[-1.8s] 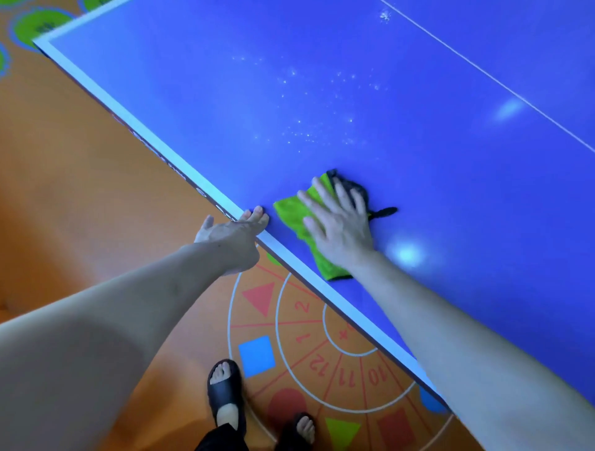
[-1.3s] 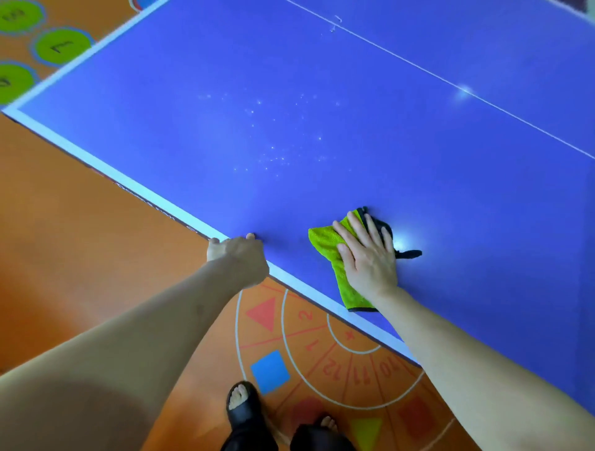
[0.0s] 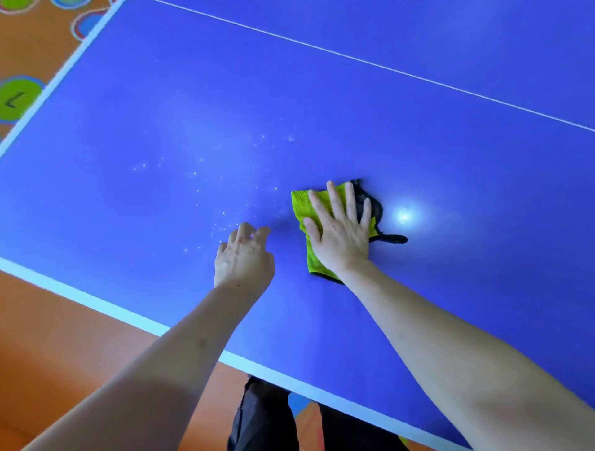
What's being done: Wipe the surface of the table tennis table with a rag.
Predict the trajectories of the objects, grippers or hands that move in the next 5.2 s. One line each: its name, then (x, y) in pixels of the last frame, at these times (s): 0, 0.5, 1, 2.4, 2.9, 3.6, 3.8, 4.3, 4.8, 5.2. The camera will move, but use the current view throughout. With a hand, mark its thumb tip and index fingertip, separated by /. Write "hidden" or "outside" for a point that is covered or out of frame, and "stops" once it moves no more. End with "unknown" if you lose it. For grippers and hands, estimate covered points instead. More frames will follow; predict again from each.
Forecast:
green rag with black trim: (335, 226) (387, 240) outside (379, 295) outside (466, 333) (369, 284) (309, 312) (572, 408) (590, 445)
left hand: (259, 251)/(264, 228) (310, 250)/(319, 227) (502, 305)/(506, 281) (298, 318)/(303, 287) (512, 360)/(517, 329) (326, 329)/(332, 299) (240, 320)/(248, 290) (219, 346)/(227, 312) (472, 408)/(478, 374) (488, 427)/(494, 395)
right hand: (310, 219)/(317, 194) (374, 230)/(378, 210) (590, 310)/outside (367, 303)/(359, 276) (583, 365)/(588, 337) (443, 315)/(463, 300) (346, 269)/(361, 251) (292, 319)/(289, 291) (555, 398)/(562, 368) (570, 426)/(589, 405)

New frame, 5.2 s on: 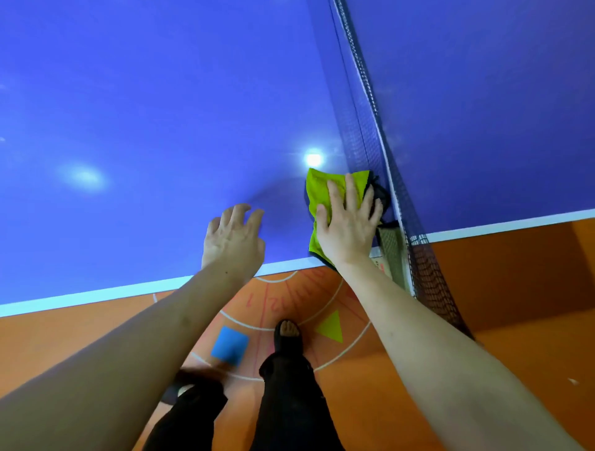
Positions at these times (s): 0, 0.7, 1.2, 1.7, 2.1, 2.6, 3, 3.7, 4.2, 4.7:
green rag with black trim: (344, 214) (160, 237) outside (0, 252) (8, 166) (15, 41) (8, 3) outside outside outside
left hand: (252, 238)/(256, 213) (26, 293)/(34, 265) outside outside outside outside outside outside outside outside
right hand: (324, 208)/(336, 187) (127, 235)/(145, 209) outside outside outside outside outside outside outside outside

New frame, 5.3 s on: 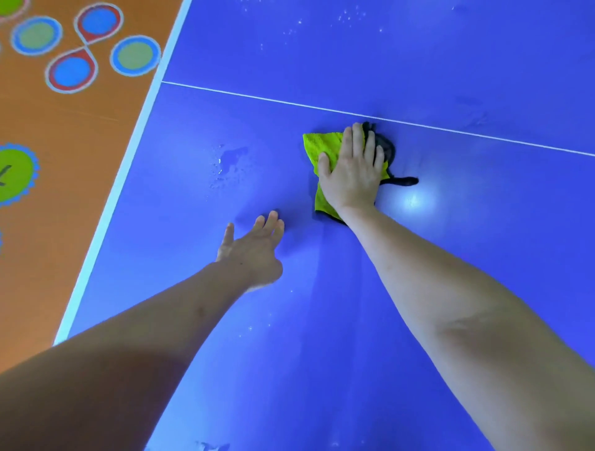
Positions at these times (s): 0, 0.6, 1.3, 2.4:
green rag with black trim: (347, 170) (256, 363) (282, 180) (203, 297)
left hand: (265, 257)/(279, 219) (164, 352)/(180, 320) (159, 204)/(168, 175) (84, 268)/(105, 234)
right hand: (326, 156)/(353, 135) (231, 348)/(265, 314) (260, 161)/(293, 141) (180, 283)/(214, 253)

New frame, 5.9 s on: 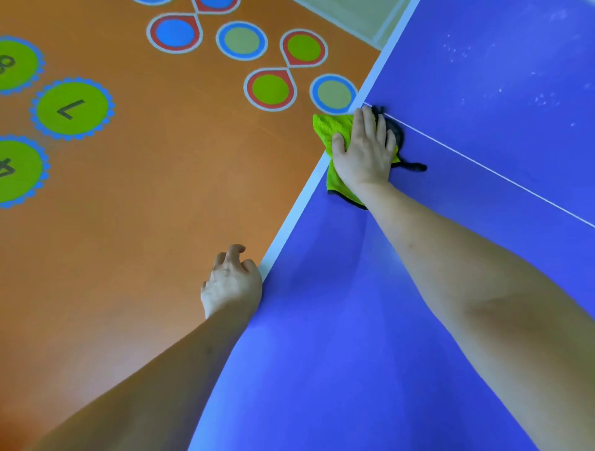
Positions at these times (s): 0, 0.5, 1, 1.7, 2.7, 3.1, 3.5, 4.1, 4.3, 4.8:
green rag with black trim: (355, 152) (358, 257) (367, 225) (378, 146) outside (501, 234) (391, 171) (531, 264) outside outside
right hand: (339, 135)/(362, 114) (348, 250)/(353, 215) (342, 209)/(357, 181) (357, 128)/(364, 108) outside (488, 214)/(503, 200) (367, 155)/(375, 136) (510, 265)/(501, 241) (594, 297)/(584, 270) outside

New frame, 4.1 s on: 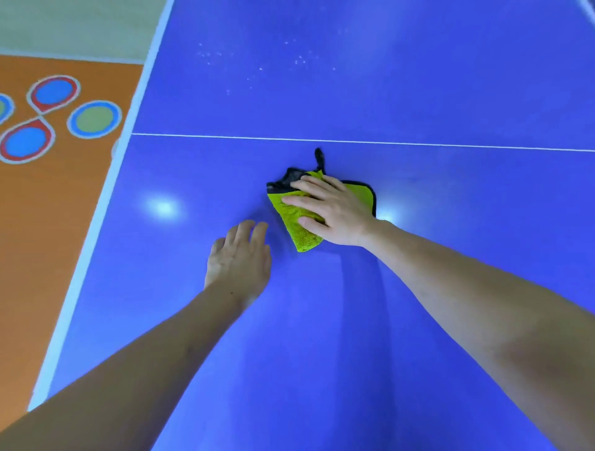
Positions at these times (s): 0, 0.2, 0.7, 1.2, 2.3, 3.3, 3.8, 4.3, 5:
green rag with black trim: (319, 206) (404, 199) (425, 233) (215, 224) (448, 250) (155, 287) (198, 338) (457, 316) (434, 369)
left hand: (262, 246)/(260, 225) (333, 234)/(330, 215) (308, 242)/(305, 223) (80, 296)/(84, 271) (351, 311)/(347, 284) (41, 404)/(48, 369) (102, 420)/(108, 382) (364, 397)/(357, 360) (294, 423)/(290, 381)
right hand: (301, 215)/(288, 198) (385, 205)/(373, 186) (408, 215)/(423, 200) (186, 220)/(203, 197) (423, 254)/(414, 232) (115, 294)/(125, 262) (174, 363)/(157, 340) (427, 324)/(417, 293) (413, 352)/(421, 321)

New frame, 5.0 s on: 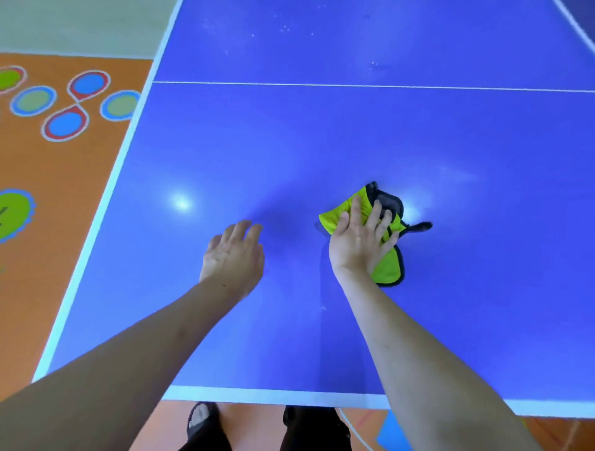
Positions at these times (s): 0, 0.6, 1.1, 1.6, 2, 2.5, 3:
green rag with black trim: (367, 232) (142, 222) (166, 235) (334, 209) (344, 230) (344, 297) (344, 354)
left hand: (256, 248)/(256, 227) (37, 306)/(44, 287) (83, 308)/(89, 291) (252, 275)/(252, 259) (263, 303)/(261, 284) (254, 359)/(260, 322) (249, 376)/(263, 326)
right hand: (349, 215)/(359, 199) (109, 224)/(117, 207) (146, 249)/(138, 236) (321, 218)/(306, 196) (333, 240)/(314, 219) (318, 308)/(312, 283) (317, 369)/(305, 341)

